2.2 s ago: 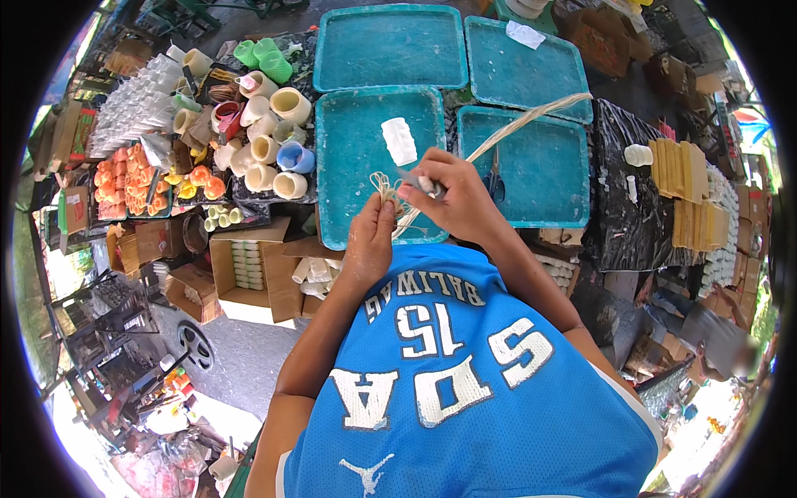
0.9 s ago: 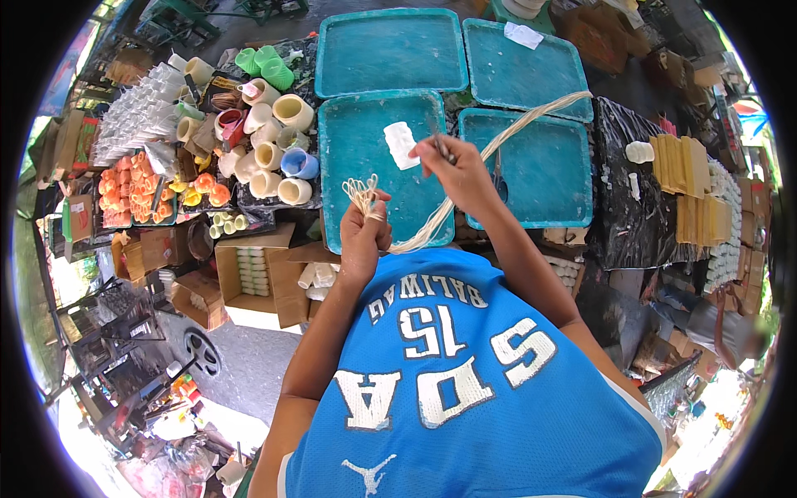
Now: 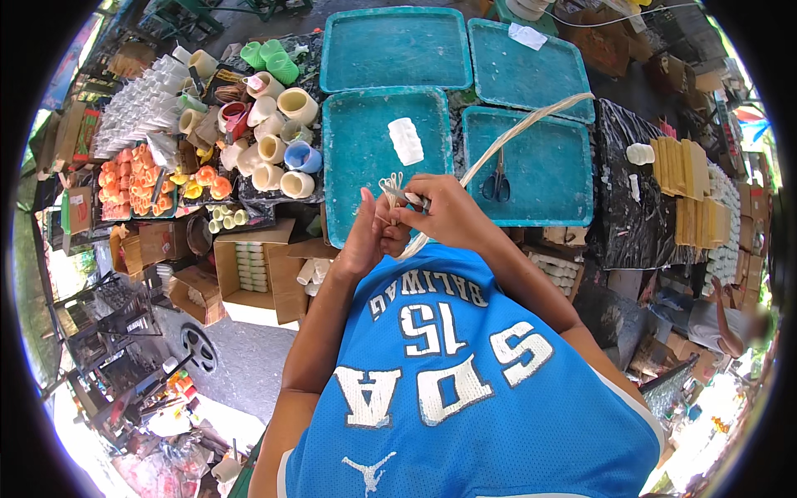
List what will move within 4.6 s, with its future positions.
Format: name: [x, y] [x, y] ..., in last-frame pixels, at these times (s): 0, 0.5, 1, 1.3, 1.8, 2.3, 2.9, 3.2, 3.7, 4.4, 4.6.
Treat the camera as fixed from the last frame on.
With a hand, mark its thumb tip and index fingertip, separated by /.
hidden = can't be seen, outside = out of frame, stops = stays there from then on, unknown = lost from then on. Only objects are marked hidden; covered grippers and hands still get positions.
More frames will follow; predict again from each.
bundle of cream wick strings: [466, 179] [469, 172] [457, 169] [452, 188] [417, 182] [395, 205] [394, 223] [400, 212] [361, 208] [391, 201] [386, 202]
knife with dark handle: [408, 199] [427, 190] [405, 207] [416, 202] [430, 195] [441, 190] [527, 175] [555, 167] [525, 167] [409, 166] [401, 187]
left hand: [363, 185]/[403, 214] [405, 211]/[411, 217] [315, 182]/[327, 190] [242, 198]/[263, 200] [219, 218]/[222, 230] [137, 273]/[146, 290] [122, 305]/[133, 318] [144, 276]/[153, 288] [253, 188]/[262, 188] [325, 184]/[344, 185] [325, 185]/[342, 193]
right hand: [398, 213]/[408, 207] [408, 196]/[414, 200] [401, 217]/[386, 206] [377, 237]/[379, 222] [365, 234]/[369, 218] [442, 197]/[448, 195] [528, 176]/[532, 183] [554, 173]/[559, 176] [526, 166]/[520, 155] [412, 197]/[405, 184] [406, 215]/[410, 194]

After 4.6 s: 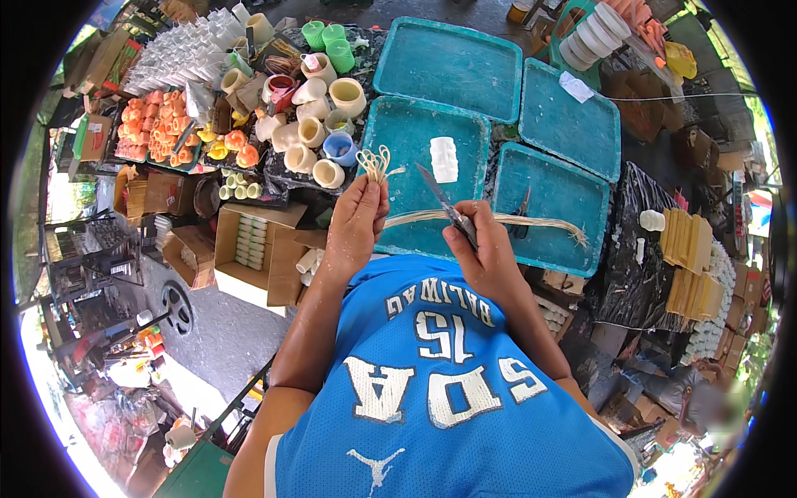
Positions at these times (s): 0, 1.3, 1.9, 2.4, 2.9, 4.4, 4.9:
bundle of cream wick strings: [430, 215] [420, 217] [404, 219] [441, 215] [454, 212] [381, 233] [439, 224]
knife with dark handle: [447, 205] [427, 205] [426, 224] [428, 230] [433, 214] [408, 184] [433, 190]
left hand: [375, 183]/[388, 196] [405, 210]/[398, 221] [411, 231]/[414, 243] [410, 226]/[408, 229] [418, 214]/[407, 228] [390, 202]/[387, 205] [291, 108]/[289, 86]
right hand: [446, 233]/[453, 214] [422, 237]/[430, 205] [416, 236]/[419, 230] [413, 238]/[413, 223] [426, 223]/[429, 217] [396, 192]/[403, 210] [420, 200]/[423, 219]

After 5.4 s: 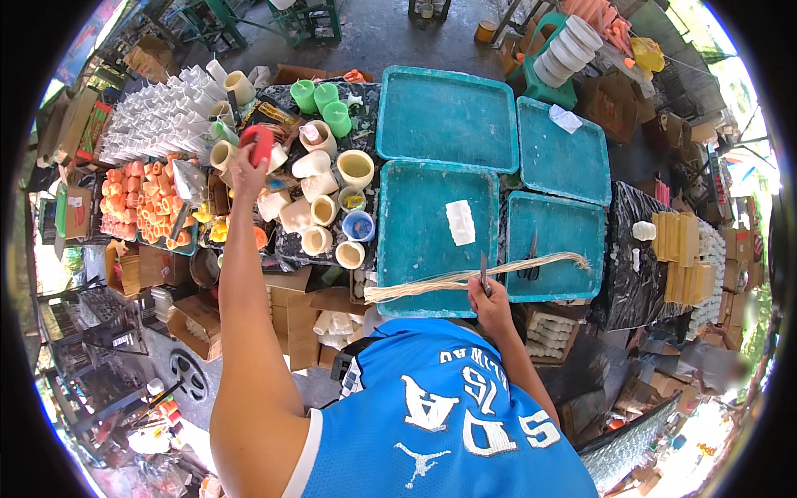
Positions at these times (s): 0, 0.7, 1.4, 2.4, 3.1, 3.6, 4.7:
bundle of cream wick strings: [461, 278] [461, 278] [461, 278] [446, 274] stops
knife with dark handle: [484, 274] [473, 274] [433, 260] [463, 251] [460, 249] [463, 271] [463, 270]
flat red block: [258, 144] [408, 240] [426, 274] [448, 266] stops
left hand: [262, 158]/[253, 142] [400, 248]/[400, 227] [421, 264]/[422, 249] [436, 274]/[435, 247] [440, 262]/[440, 256] stops
right hand: [471, 279]/[471, 296] [462, 282]/[465, 296] [439, 265]/[443, 260] [450, 258]/[457, 249] [458, 256]/[465, 248] [458, 289]/[457, 277] [460, 293]/[462, 285]

